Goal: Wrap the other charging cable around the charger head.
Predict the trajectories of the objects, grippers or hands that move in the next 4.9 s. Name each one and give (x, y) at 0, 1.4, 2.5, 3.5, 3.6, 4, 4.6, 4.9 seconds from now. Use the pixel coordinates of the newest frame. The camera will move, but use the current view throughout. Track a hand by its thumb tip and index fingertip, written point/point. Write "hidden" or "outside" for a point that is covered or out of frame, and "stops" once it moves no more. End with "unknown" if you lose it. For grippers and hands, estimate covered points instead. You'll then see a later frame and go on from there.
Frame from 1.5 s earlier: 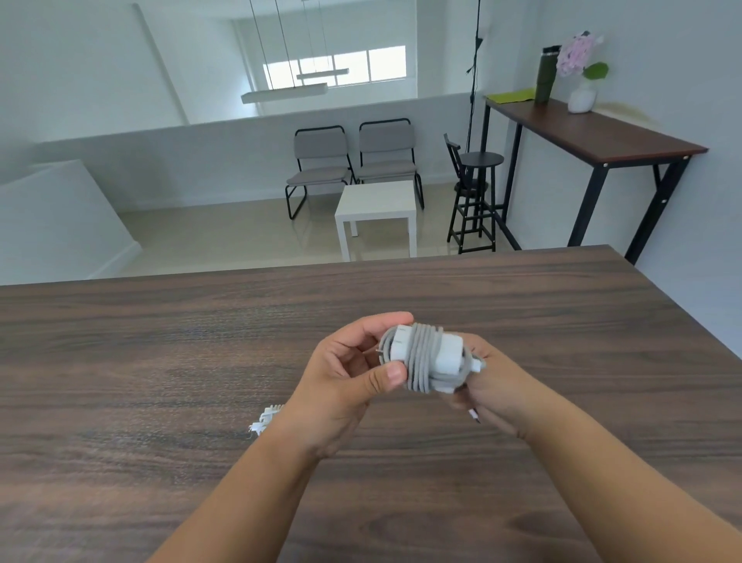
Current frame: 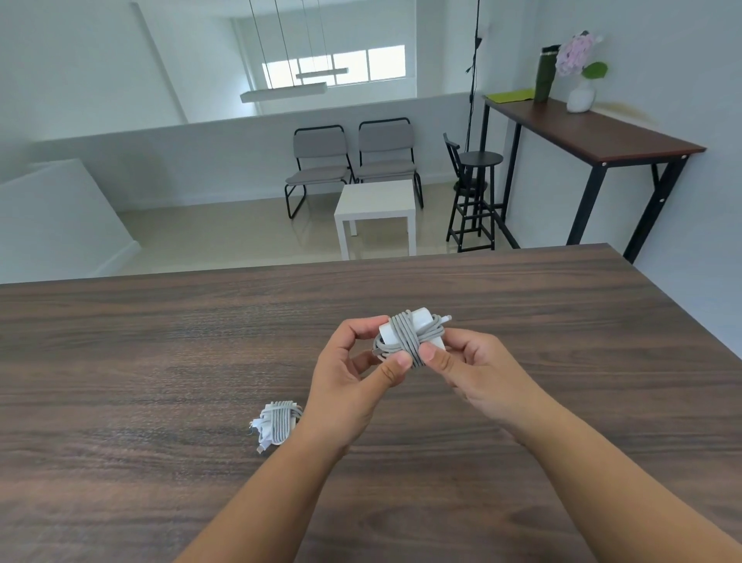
white charger with grey cable: (410, 334) (410, 352) (382, 343) (389, 355) (390, 356) (383, 352) (401, 378) (393, 366)
left hand: (407, 359)/(392, 326) (429, 386)/(413, 318) (404, 370)/(382, 300) (408, 387)/(392, 310) (408, 387)/(392, 310) (403, 384)/(387, 308) (420, 409)/(418, 331) (402, 394)/(412, 331)
right hand: (425, 351)/(406, 346) (437, 338)/(435, 384) (421, 342)/(397, 377) (404, 374)/(450, 405) (404, 375)/(451, 406) (407, 383)/(414, 403) (427, 368)/(432, 365) (418, 362)/(418, 355)

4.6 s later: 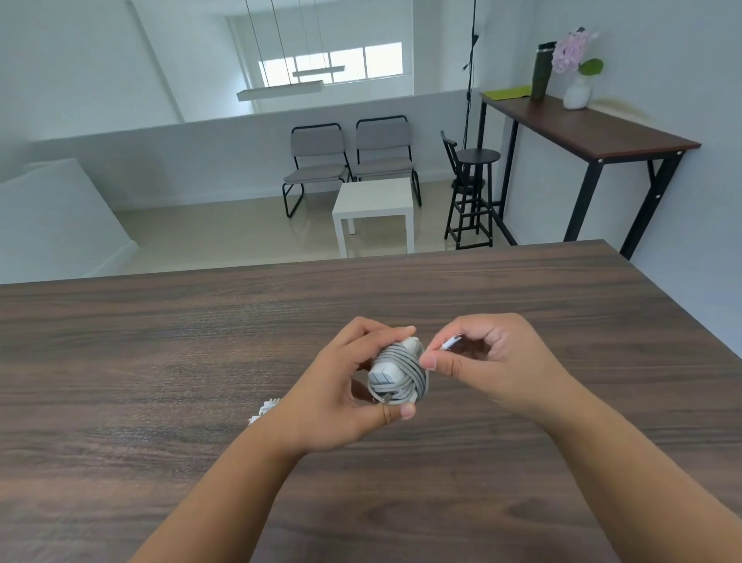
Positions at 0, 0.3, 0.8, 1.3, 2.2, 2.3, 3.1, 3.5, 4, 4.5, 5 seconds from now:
white charger with grey cable: (398, 371) (390, 361) (388, 356) (394, 354) (383, 356) (383, 358) (387, 352) (380, 344) (392, 339) (397, 326) (399, 329)
left hand: (417, 402)/(414, 326) (399, 388)/(408, 325) (406, 379)/(394, 321) (410, 376)/(403, 329) (407, 378)/(391, 334) (408, 379)/(391, 335) (404, 377)/(404, 342) (383, 365)/(381, 324) (408, 366)/(396, 303) (410, 335)/(403, 297) (410, 351)/(405, 298)
right hand: (423, 361)/(428, 359) (414, 356)/(415, 349) (423, 338)/(428, 330) (413, 323)/(428, 306) (419, 368)/(422, 359) (416, 368)/(424, 358) (421, 336)/(423, 321) (417, 339)/(408, 328) (423, 329)/(427, 314) (432, 312)/(431, 296) (438, 311)/(438, 297)

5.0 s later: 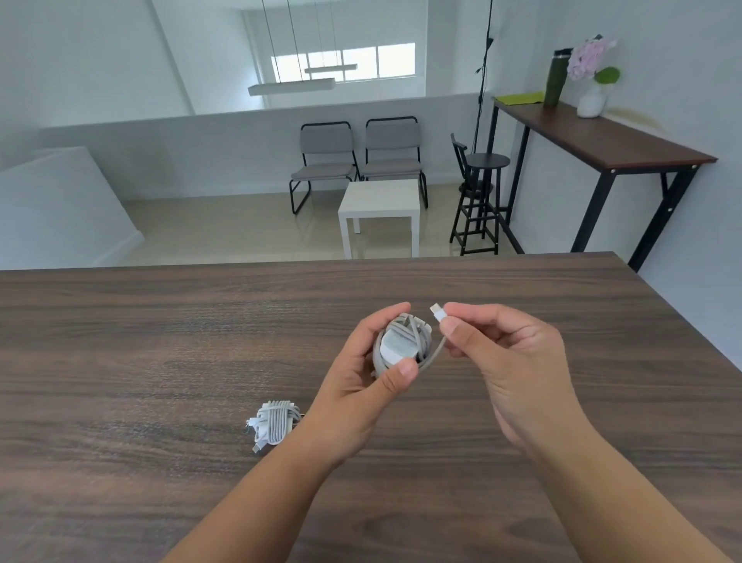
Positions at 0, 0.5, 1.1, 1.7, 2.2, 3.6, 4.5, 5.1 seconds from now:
white charger with grey cable: (403, 344) (396, 367) (388, 380) (392, 384) (396, 393) (394, 392) (398, 404) (392, 383)
left hand: (414, 366)/(411, 311) (403, 376)/(403, 333) (387, 381)/(403, 348) (400, 397)/(402, 347) (408, 416)/(412, 355) (407, 413)/(402, 356) (406, 420)/(409, 365) (398, 404)/(396, 353)
right hand: (444, 327)/(445, 313) (430, 361)/(415, 353) (413, 389)/(414, 368) (424, 381)/(413, 371) (434, 392)/(426, 383) (424, 398)/(423, 385) (425, 414)/(418, 390) (439, 396)/(437, 354)

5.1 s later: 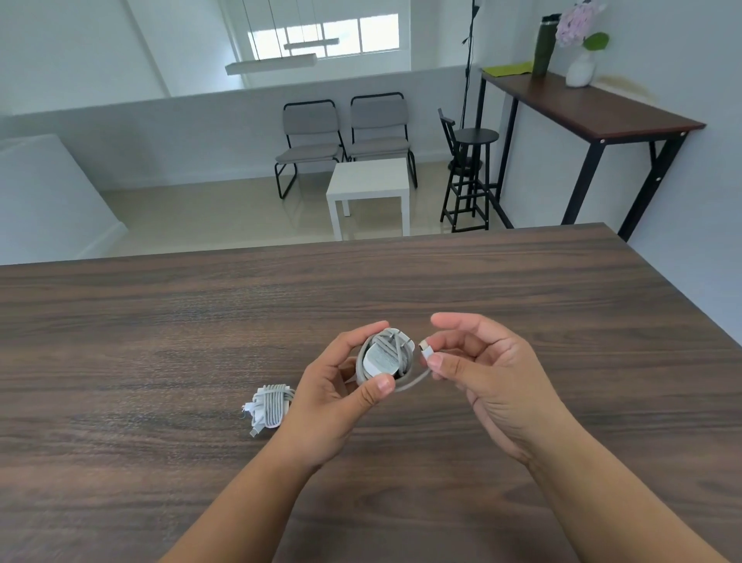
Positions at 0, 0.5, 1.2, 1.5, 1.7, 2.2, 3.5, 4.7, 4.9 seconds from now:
white charger with grey cable: (385, 356) (389, 371) (385, 374) (382, 373) (385, 373) (381, 354) (394, 379) (381, 355) (394, 362)
left hand: (392, 377)/(388, 327) (402, 391)/(393, 339) (386, 383)/(385, 345) (384, 373)/(386, 334) (390, 377)/(388, 333) (389, 378)/(381, 321) (408, 403)/(403, 344) (389, 377)/(388, 322) (404, 386)/(398, 328)
right hand: (432, 367)/(429, 325) (418, 352)/(413, 299) (413, 364)/(404, 274) (420, 369)/(403, 277) (416, 364)/(407, 269) (412, 350)/(427, 254) (430, 365)/(463, 268) (402, 364)/(393, 333) (433, 362)/(410, 327)

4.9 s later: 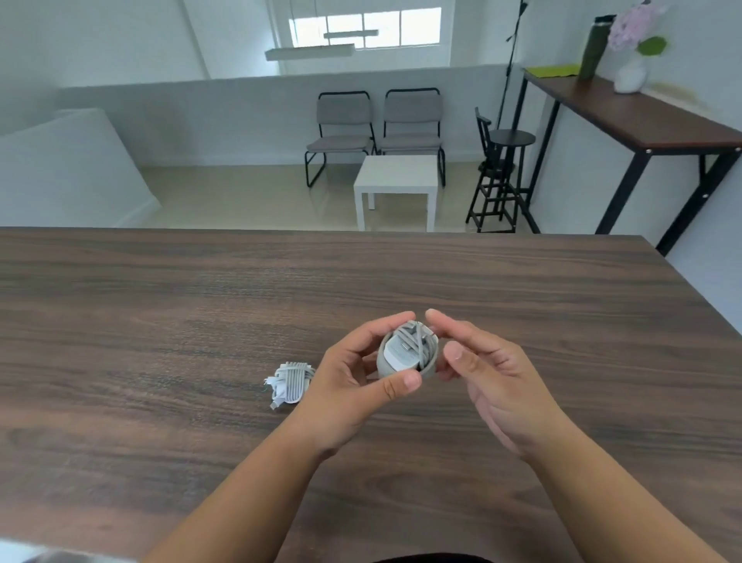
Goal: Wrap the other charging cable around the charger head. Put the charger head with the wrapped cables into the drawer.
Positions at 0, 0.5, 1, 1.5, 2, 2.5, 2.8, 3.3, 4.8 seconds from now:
white charger with grey cable: (408, 351) (358, 391) (325, 421) (300, 436) (300, 430) (315, 411) stops
dark drawer with white interior: hidden hidden hidden hidden hidden outside outside outside (209, 553)
left hand: (417, 375)/(413, 317) (380, 430)/(355, 361) (326, 463)/(302, 393) (302, 471)/(273, 409) (283, 478)/(259, 412) (219, 479)/(219, 423) (193, 517)/(204, 451) outside/(140, 538) (224, 543)/(222, 539)
right hand: (449, 352)/(426, 317) (390, 397)/(366, 375) (327, 448)/(330, 404) (300, 457)/(303, 415) (297, 452)/(303, 404) (315, 444)/(342, 391) (277, 517)/(295, 478) outside (299, 507)/(309, 518)

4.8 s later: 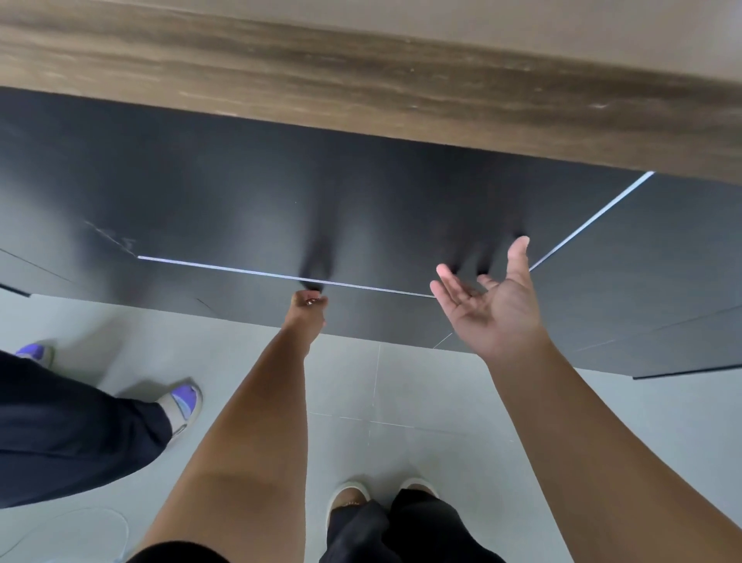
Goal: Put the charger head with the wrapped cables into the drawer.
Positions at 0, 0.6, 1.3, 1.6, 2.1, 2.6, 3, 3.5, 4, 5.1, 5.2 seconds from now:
white charger with grey cable: outside outside outside outside outside (685, 23) (698, 9) outside (652, 347) (397, 380) (395, 382)
white charger with white cable: outside outside outside outside outside outside outside hidden hidden (359, 373) (361, 375)
dark drawer with white interior: (315, 305) (320, 301) (312, 423) stops
left hand: (325, 300)/(320, 297) (319, 343)/(321, 333) (327, 448)/(335, 422) unknown
right hand: (514, 233)/(477, 268) (523, 242)/(484, 258) (497, 395)/(462, 377) unknown

